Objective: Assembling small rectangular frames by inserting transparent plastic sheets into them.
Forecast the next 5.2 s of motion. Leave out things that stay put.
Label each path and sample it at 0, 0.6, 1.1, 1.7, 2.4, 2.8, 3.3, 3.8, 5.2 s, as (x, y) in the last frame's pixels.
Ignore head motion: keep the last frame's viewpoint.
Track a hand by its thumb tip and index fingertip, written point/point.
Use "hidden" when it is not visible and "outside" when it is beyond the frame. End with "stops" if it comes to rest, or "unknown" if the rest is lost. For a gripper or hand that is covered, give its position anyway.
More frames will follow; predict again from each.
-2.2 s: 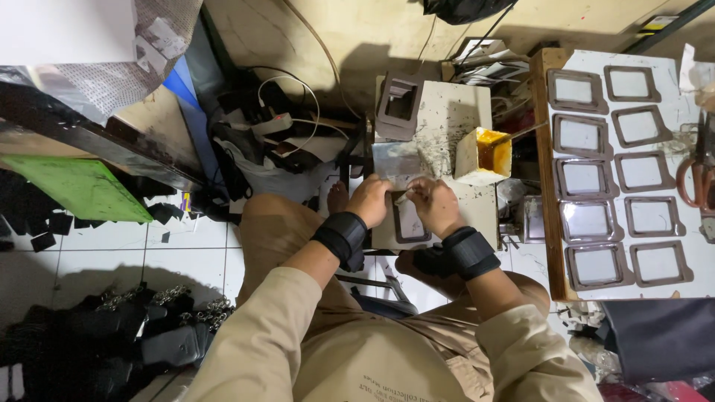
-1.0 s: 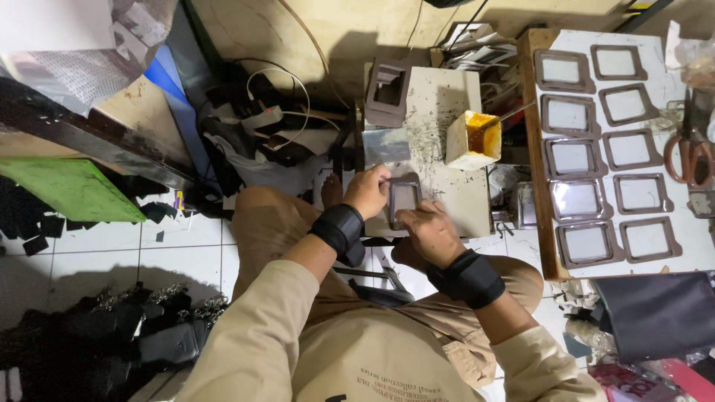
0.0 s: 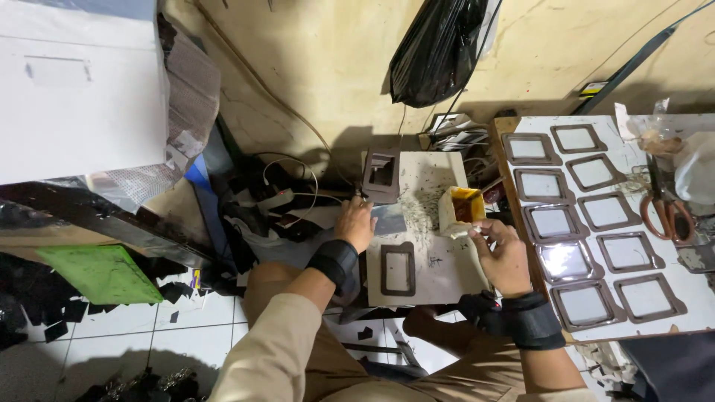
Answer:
small white glue applicator: (467, 231) (470, 224) (471, 225) (476, 224) (480, 202) (466, 206) (468, 203) (486, 203) (440, 225)
transparent plastic sheet: hidden hidden hidden (387, 219) (385, 212) (386, 212) (384, 212) (382, 216) (405, 248)
left hand: (375, 219)/(370, 206) (375, 225)/(368, 212) (380, 237)/(371, 226) (382, 238)/(372, 224) (382, 191)/(384, 192) (381, 183)/(361, 216) (372, 191)/(372, 193) (371, 218)/(376, 202) (403, 248)/(416, 239)
right hand: (472, 236)/(475, 228) (474, 228)/(478, 221) (474, 228)/(478, 222) (476, 227)/(479, 220) (485, 209)/(488, 201) (470, 210)/(471, 201) (473, 205)/(477, 198) (491, 203)/(489, 194) (450, 227)/(450, 214)

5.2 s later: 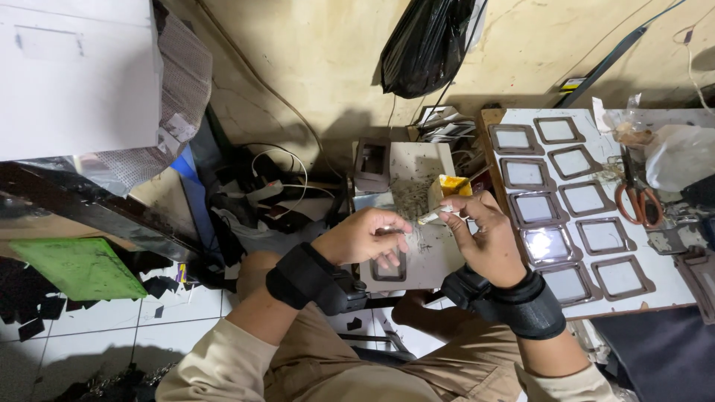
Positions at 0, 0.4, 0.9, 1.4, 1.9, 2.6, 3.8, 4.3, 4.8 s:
small white glue applicator: (433, 216) (430, 217) (433, 229) (450, 222) (445, 209) (436, 226) (457, 218) (447, 216) (438, 220)
transparent plastic sheet: (399, 240) (397, 240) (397, 238) (399, 215) (402, 223) (401, 218) (401, 220) (405, 229) (405, 229)
left hand: (397, 240)/(409, 231) (399, 242)/(411, 232) (394, 234)/(407, 226) (389, 215)/(391, 202) (402, 229)/(397, 212) (403, 219)/(396, 203) (401, 227)/(391, 215) (403, 233)/(396, 225) (403, 233)/(398, 225)
right hand: (444, 218)/(443, 205) (440, 218)/(441, 207) (436, 231)/(439, 222) (458, 225)/(461, 221) (451, 209)/(461, 211) (441, 228)/(444, 221) (463, 220)/(469, 215) (453, 220)/(462, 215) (444, 222)/(451, 222)

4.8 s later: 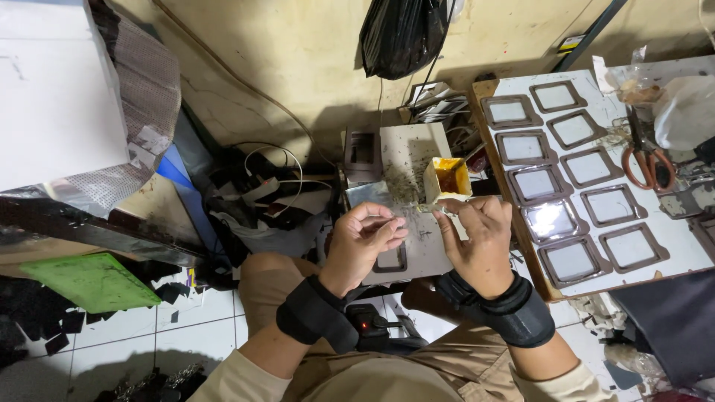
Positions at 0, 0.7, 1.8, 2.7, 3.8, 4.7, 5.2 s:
small white glue applicator: (430, 208) (436, 207) (425, 223) (464, 203) (458, 178) (427, 187) (423, 206)
transparent plastic sheet: (400, 219) (401, 217) (397, 215) (388, 205) (374, 201) (389, 219) (391, 213)
left hand: (397, 223)/(392, 215) (395, 219)/(391, 212) (389, 214)/(386, 207) (382, 204)/(375, 201) (377, 199)/(372, 188) (392, 217)/(390, 198) (390, 213)/(388, 194)
right hand: (436, 209)/(443, 209) (444, 208)/(449, 203) (432, 225)/(434, 222) (469, 207)/(473, 203) (465, 180)/(467, 173) (433, 190)/(440, 182) (428, 213)/(434, 205)

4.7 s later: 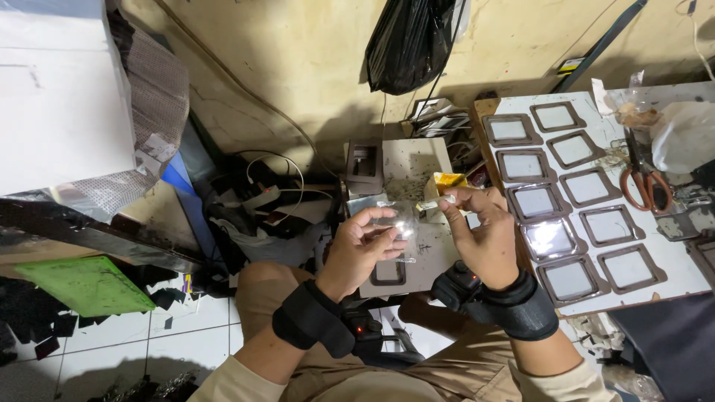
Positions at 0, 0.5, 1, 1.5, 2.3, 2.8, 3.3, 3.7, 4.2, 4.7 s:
small white glue applicator: (435, 203) (430, 223) (423, 246) (469, 232) (468, 241) (465, 245) (469, 242) (464, 238) stops
transparent plastic sheet: (394, 232) (396, 227) (393, 218) (385, 225) (384, 241) (384, 235) (385, 237) (399, 230) (407, 222) (403, 247)
left hand: (397, 231)/(395, 212) (395, 227)/(394, 207) (392, 220)/(389, 201) (391, 226)/(385, 201) (383, 233)/(382, 221) (385, 234)/(385, 223) (389, 237)/(387, 223) (398, 245)/(391, 220) (401, 261)/(394, 225) (391, 246)/(389, 245)
right hand: (440, 206)/(447, 198) (434, 228)/(440, 220) (430, 248)/(431, 238) (472, 241)/(479, 234) (466, 245)/(469, 240) (465, 242)/(467, 240) (463, 237)/(466, 238) (403, 245)/(410, 237) (417, 244)/(424, 247) (431, 246)/(432, 252)

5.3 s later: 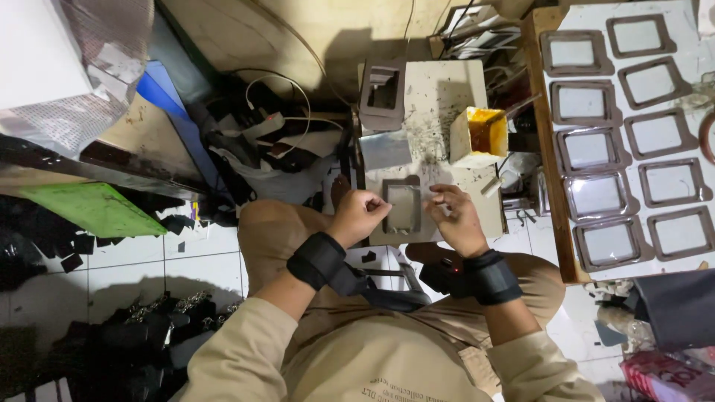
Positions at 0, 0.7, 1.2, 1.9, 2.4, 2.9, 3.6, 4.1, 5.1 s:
left hand: (390, 208)/(387, 210) (385, 209)/(382, 210) (384, 209)/(382, 209) (384, 210)/(382, 210) (383, 209)/(380, 209) (384, 208)/(381, 210) (383, 208)/(375, 208) (388, 205)/(391, 188) (388, 225)/(389, 192)
right hand: (424, 208)/(428, 208) (418, 207)/(422, 207) (418, 207)/(424, 207) (417, 208)/(424, 208) (417, 208)/(424, 209) (416, 208)/(425, 209) (415, 206)/(430, 202) (421, 206)/(424, 197) (421, 226)/(433, 197)

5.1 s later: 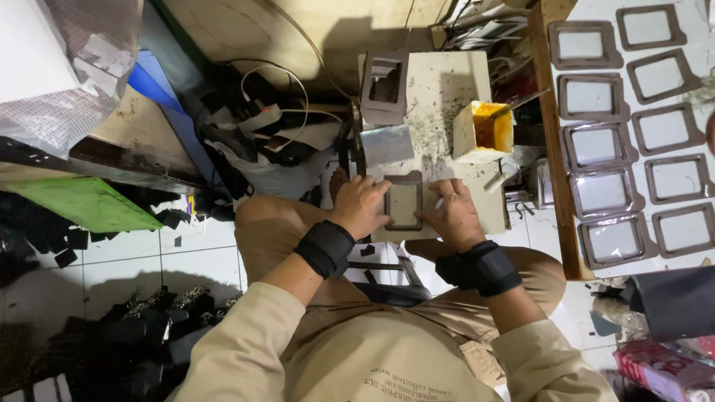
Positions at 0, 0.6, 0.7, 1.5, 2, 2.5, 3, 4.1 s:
left hand: (387, 218)/(388, 185) (383, 220)/(386, 182) (387, 222)/(385, 182) (390, 194)/(387, 185) (386, 181)/(376, 177) (388, 179)/(377, 180) (387, 180)/(376, 178) (387, 219)/(377, 184)
right hand: (420, 219)/(432, 190) (395, 225)/(416, 193) (401, 223)/(421, 193) (417, 207)/(434, 187) (411, 187)/(433, 170) (396, 182)/(427, 169) (416, 184)/(443, 169) (421, 221)/(441, 197)

